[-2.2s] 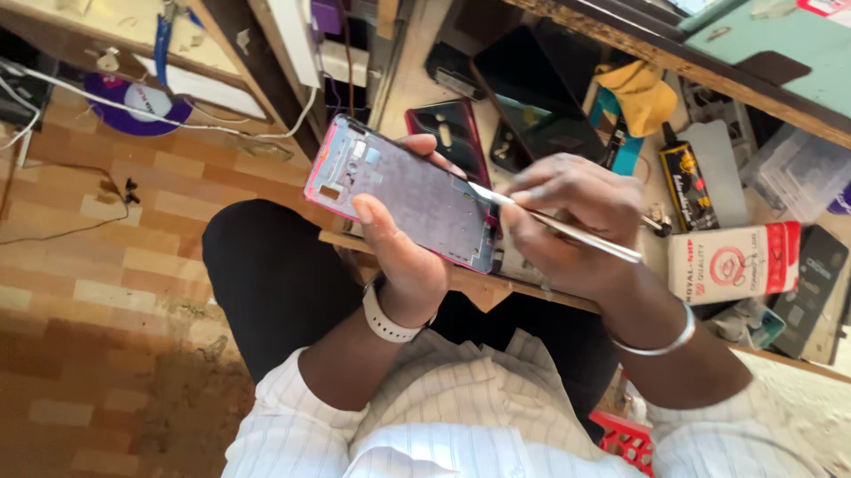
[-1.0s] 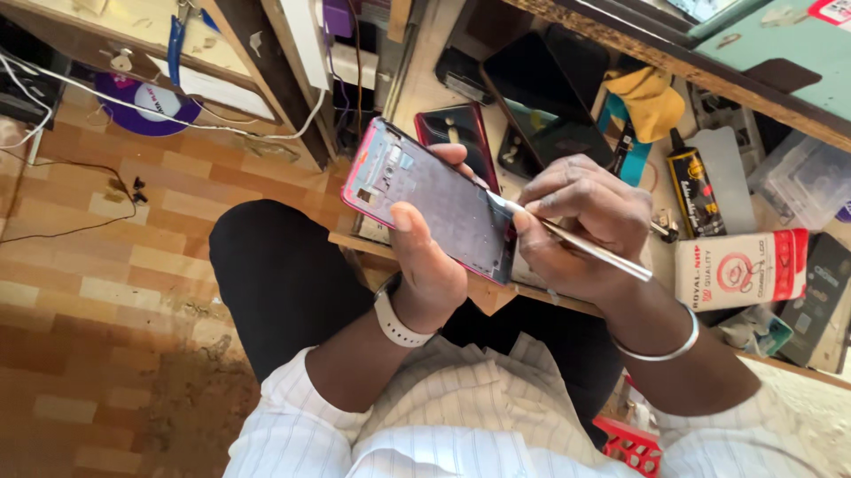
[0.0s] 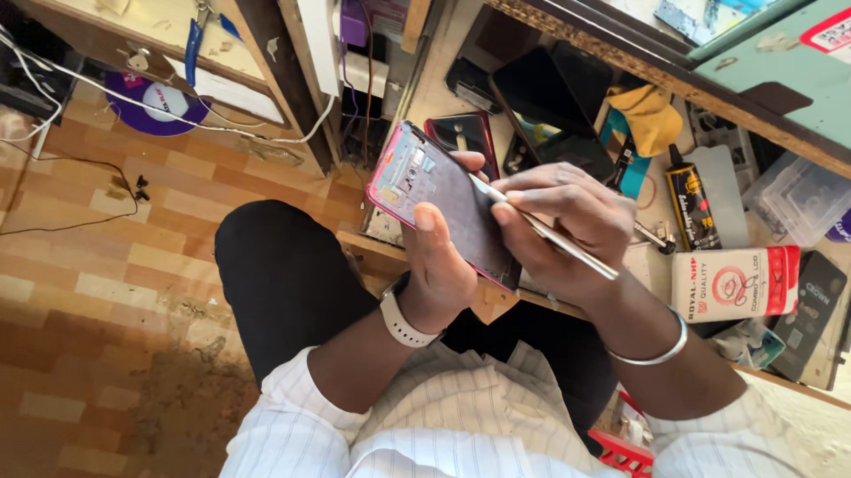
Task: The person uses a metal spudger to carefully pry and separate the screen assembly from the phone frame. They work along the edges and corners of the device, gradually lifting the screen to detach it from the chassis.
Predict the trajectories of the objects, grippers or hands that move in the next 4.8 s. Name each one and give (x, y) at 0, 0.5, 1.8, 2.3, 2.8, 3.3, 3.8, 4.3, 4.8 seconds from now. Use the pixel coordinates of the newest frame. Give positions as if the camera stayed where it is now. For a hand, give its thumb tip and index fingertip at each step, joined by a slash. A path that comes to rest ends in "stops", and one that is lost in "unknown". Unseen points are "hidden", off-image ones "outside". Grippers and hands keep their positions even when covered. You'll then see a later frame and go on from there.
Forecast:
silver metal spudger: (543, 228) (562, 238) (561, 238) (555, 235) (563, 238) (568, 244) (546, 234) (532, 222) (561, 232)
left hand: (414, 208)/(464, 161) (387, 190)/(455, 157) (415, 203)/(447, 155) (421, 207)/(451, 157) (415, 205)/(453, 155) (414, 207)/(454, 161) (411, 202)/(454, 159) (418, 204)/(461, 160) (411, 202)/(450, 156)
right hand: (496, 208)/(514, 204) (516, 215)/(533, 214) (511, 214)/(527, 211) (511, 211)/(526, 210) (518, 214)/(530, 213) (510, 214)/(535, 219) (499, 210)/(512, 209) (490, 207)/(505, 202) (509, 213)/(528, 200)

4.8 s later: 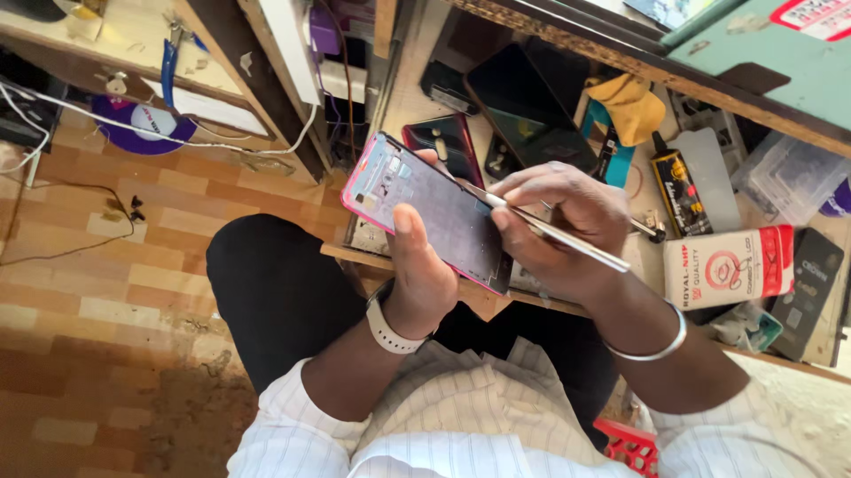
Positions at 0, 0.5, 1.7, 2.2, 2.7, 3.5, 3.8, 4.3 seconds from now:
pink-edged phone frame: (428, 212) (438, 211) (453, 215) (448, 214) (427, 209) (415, 210) stops
silver metal spudger: (547, 228) (532, 212) (557, 219) (540, 219) (555, 220) (546, 229) (545, 227) (540, 246)
left hand: (394, 209)/(433, 158) (405, 202)/(449, 163) (443, 208)/(463, 174) (434, 211)/(457, 170) (387, 202)/(431, 157) (385, 212)/(422, 159) (388, 213)/(422, 157) (383, 207)/(420, 160)
right hand: (494, 213)/(511, 198) (487, 203)/(493, 187) (506, 179)/(511, 172) (482, 201)/(488, 185) (517, 198)/(529, 180) (500, 213)/(514, 206) (497, 209)/(514, 204) (492, 218)/(506, 215)

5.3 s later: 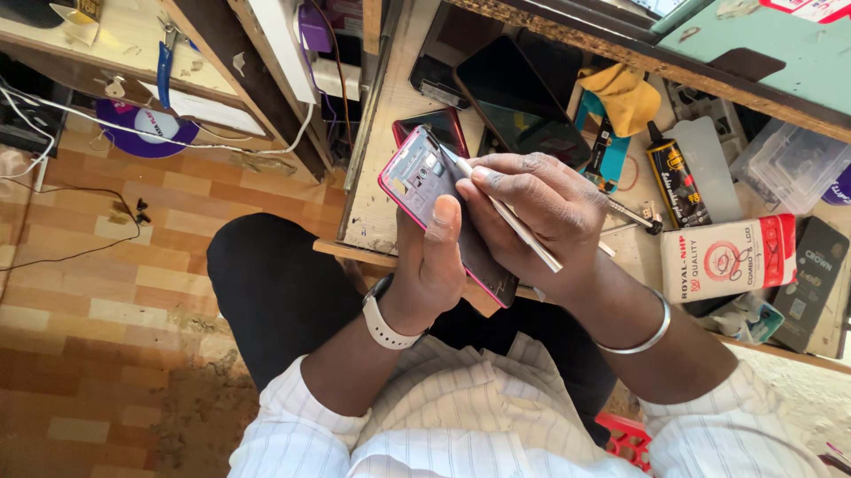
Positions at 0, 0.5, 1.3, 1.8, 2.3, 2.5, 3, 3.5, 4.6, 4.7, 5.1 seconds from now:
pink-edged phone frame: (448, 215) (427, 208) (425, 207) (437, 211) (451, 216) (442, 214) (436, 211) (451, 218) (463, 245) (473, 251) (471, 247)
silver metal spudger: (500, 208) (524, 224) (525, 228) (514, 219) (507, 201) (527, 210) (522, 220) (514, 211) (562, 158) (555, 164) (582, 164)
left hand: (444, 205)/(466, 165) (407, 209)/(426, 155) (405, 208)/(430, 157) (426, 204)/(447, 161) (449, 209)/(473, 164) (426, 203)/(463, 171) (418, 200)/(445, 159) (464, 214)/(480, 173) (451, 224)/(496, 200) (471, 237)/(504, 208) (458, 223)/(499, 215)
right hand: (465, 185)/(477, 176) (483, 203)/(498, 196) (481, 202)/(501, 199) (473, 192)/(489, 188) (465, 178)/(485, 169) (483, 183)/(506, 173) (476, 197)/(496, 186) (472, 184)/(491, 182) (504, 170)/(519, 130) (491, 170)/(508, 138) (550, 138)/(551, 132)

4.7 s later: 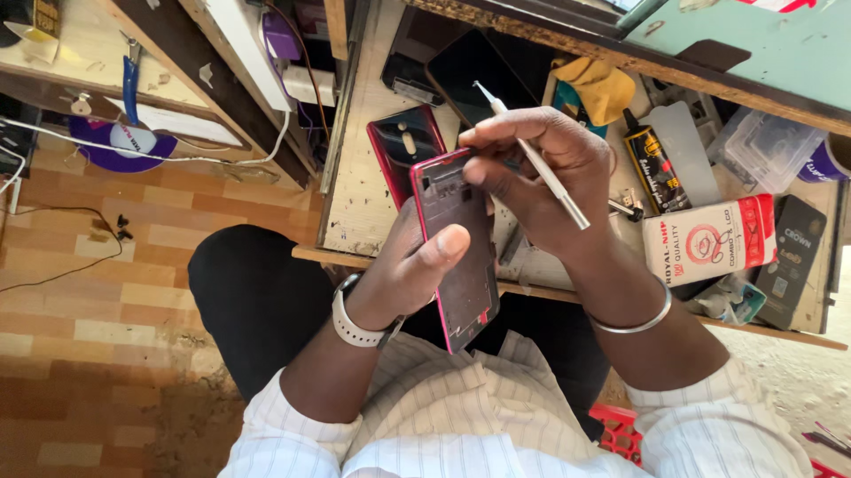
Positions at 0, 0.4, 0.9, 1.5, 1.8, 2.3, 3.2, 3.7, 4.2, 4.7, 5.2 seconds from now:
pink-edged phone frame: (456, 248) (454, 244) (416, 211) (419, 203) (410, 202) (423, 209) (405, 201) (409, 202) (413, 203) (447, 225) (441, 238)
silver metal spudger: (533, 155) (559, 154) (557, 160) (560, 161) (523, 204) (505, 196) (520, 208) (518, 211) (511, 219) (499, 200) (506, 186)
left hand: (451, 234)/(485, 203) (438, 220)/(481, 211) (359, 176)/(442, 149) (382, 174)/(438, 137) (379, 185)/(412, 142) (398, 193)/(430, 155) (376, 188)/(411, 139) (380, 194)/(408, 144) (394, 201)/(409, 144) (445, 214)/(466, 176) (435, 210)/(469, 178)
right hand: (470, 165)/(485, 132) (526, 130)/(527, 123) (518, 149)/(513, 139) (519, 152)/(522, 143) (482, 190)/(494, 179) (466, 181)/(479, 169) (473, 191)/(482, 179) (470, 194)/(484, 183) (468, 196)/(482, 192) (460, 171)/(478, 165) (464, 168)/(480, 159)

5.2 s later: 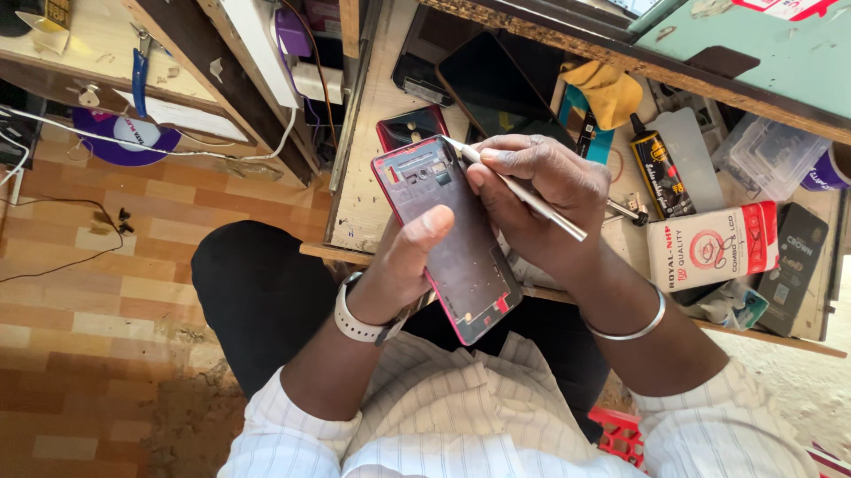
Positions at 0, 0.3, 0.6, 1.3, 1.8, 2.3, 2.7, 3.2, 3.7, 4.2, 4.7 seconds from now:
pink-edged phone frame: (447, 238) (442, 242) (448, 238) (454, 240) (465, 248) (463, 246) (460, 245) (448, 218) (458, 230) (461, 244) (455, 238)
silver metal spudger: (513, 187) (519, 175) (548, 149) (567, 147) (521, 185) (551, 166) (592, 136) (536, 197) (539, 202) (561, 174) (552, 188)
left hand: (442, 210)/(476, 179) (420, 197)/(478, 194) (424, 179)/(487, 197) (438, 186)/(495, 209) (459, 197)/(498, 220) (460, 201)/(501, 218) (449, 198)/(498, 218) (448, 200)/(470, 170) (473, 235)/(477, 190) (461, 247)/(484, 184) (453, 225)/(481, 182)
right hand: (472, 169)/(488, 160) (481, 177)/(486, 156) (494, 158)/(503, 122) (516, 125)/(524, 122) (495, 168)/(496, 148) (504, 148)/(513, 140) (539, 121)/(543, 112) (488, 183)/(501, 170) (481, 185)/(496, 176) (504, 166)/(507, 145) (499, 167)/(504, 157)

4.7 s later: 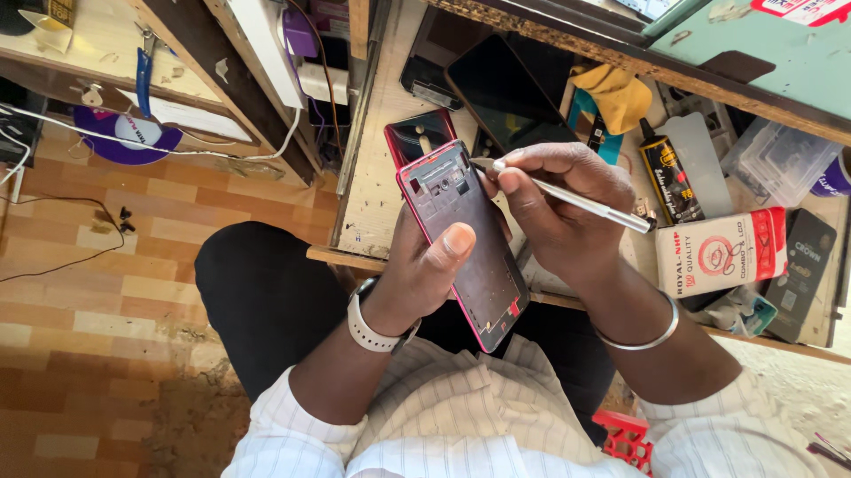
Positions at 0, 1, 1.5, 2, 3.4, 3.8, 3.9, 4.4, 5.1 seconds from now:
pink-edged phone frame: (463, 243) (460, 246) (460, 245) (462, 243) (470, 260) (470, 258) (466, 255) (458, 248) (453, 237)
silver metal spudger: (561, 194) (550, 193) (563, 200) (569, 204) (560, 170) (571, 168) (586, 157) (553, 157) (577, 155)
left hand: (462, 231)/(488, 187) (452, 229)/(485, 190) (449, 219)/(487, 189) (462, 224)/(486, 192) (466, 219)/(506, 220) (455, 213)/(506, 224) (449, 205)/(506, 222) (435, 183)/(503, 220) (425, 170)/(490, 188)
right hand: (507, 172)/(513, 161) (495, 166)/(502, 150) (504, 174)/(507, 164) (509, 174)/(513, 169) (495, 159)/(504, 138) (519, 146)/(528, 145) (532, 135)/(542, 132) (498, 164)/(506, 132) (552, 121)/(525, 107)

